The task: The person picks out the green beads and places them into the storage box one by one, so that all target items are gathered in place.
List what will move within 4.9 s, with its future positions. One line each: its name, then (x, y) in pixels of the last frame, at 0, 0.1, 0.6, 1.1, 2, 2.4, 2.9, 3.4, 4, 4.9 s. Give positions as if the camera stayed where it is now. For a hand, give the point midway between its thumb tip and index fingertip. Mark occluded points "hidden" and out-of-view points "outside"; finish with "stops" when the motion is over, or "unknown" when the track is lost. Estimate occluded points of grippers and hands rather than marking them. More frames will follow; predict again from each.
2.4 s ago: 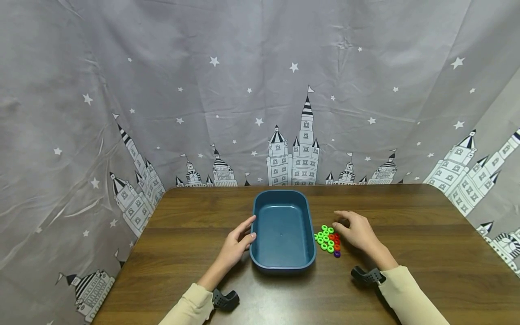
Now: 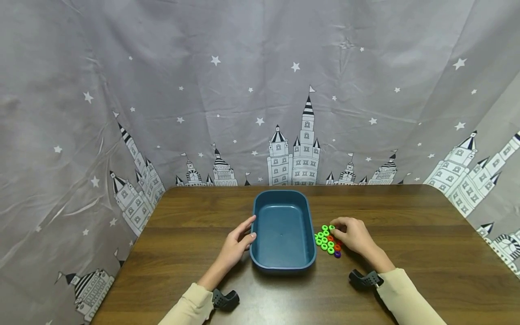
green ring bead: (331, 227) (331, 227) (327, 218) (309, 215) (274, 231) (268, 237) (267, 243) (268, 248) stops
right hand: (321, 228) (321, 227) (317, 218) (298, 216) (263, 231) (257, 237) (256, 243) (258, 249) stops

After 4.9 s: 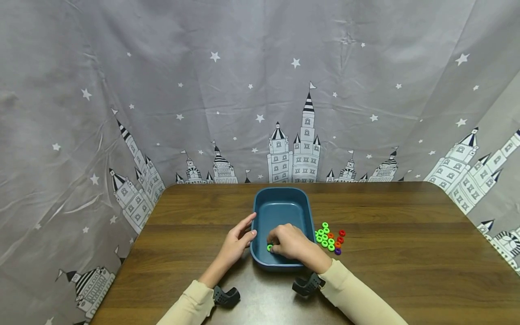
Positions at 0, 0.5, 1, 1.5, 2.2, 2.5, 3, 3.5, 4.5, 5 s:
right hand: (259, 247) (269, 229) (301, 212) (317, 214) (317, 221) (316, 223) (316, 224) (316, 224) (317, 220) (316, 218)

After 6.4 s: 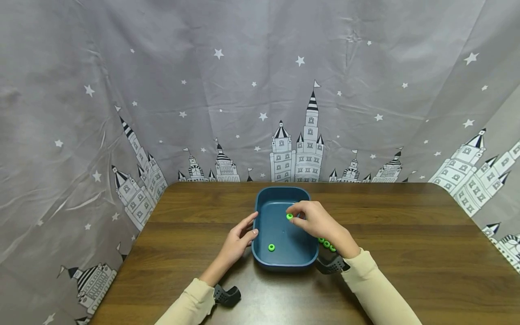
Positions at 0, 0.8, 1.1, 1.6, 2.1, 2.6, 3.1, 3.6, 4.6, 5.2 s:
green ring bead: (289, 216) (274, 226) (273, 227) (273, 229) (275, 233) (276, 235) (276, 236) stops
right hand: (278, 217) (263, 226) (262, 227) (261, 229) (264, 233) (265, 235) (265, 237) (265, 237) (272, 226) (302, 211)

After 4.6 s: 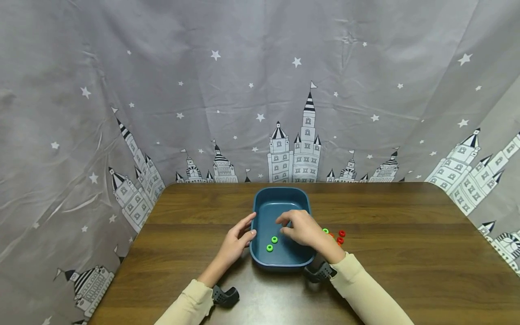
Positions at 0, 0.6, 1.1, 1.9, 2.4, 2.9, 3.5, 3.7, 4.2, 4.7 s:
green ring bead: (326, 231) (326, 231) (326, 231) (326, 231) (326, 231) (325, 232) (326, 232) (327, 231) (326, 228) (321, 219)
right hand: (270, 226) (299, 212) (311, 218) (318, 230) (317, 231) (315, 232) (317, 233) (317, 233) (317, 230) (312, 220)

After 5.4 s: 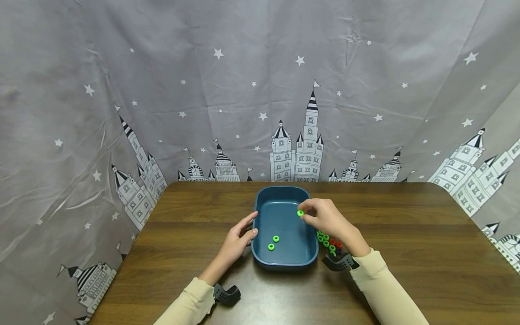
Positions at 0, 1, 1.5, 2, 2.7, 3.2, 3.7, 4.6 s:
green ring bead: (301, 213) (280, 231) (280, 233) (278, 236) (276, 242) stops
right hand: (290, 213) (269, 232) (270, 234) (269, 238) (266, 242) (264, 243) (265, 239) (300, 215)

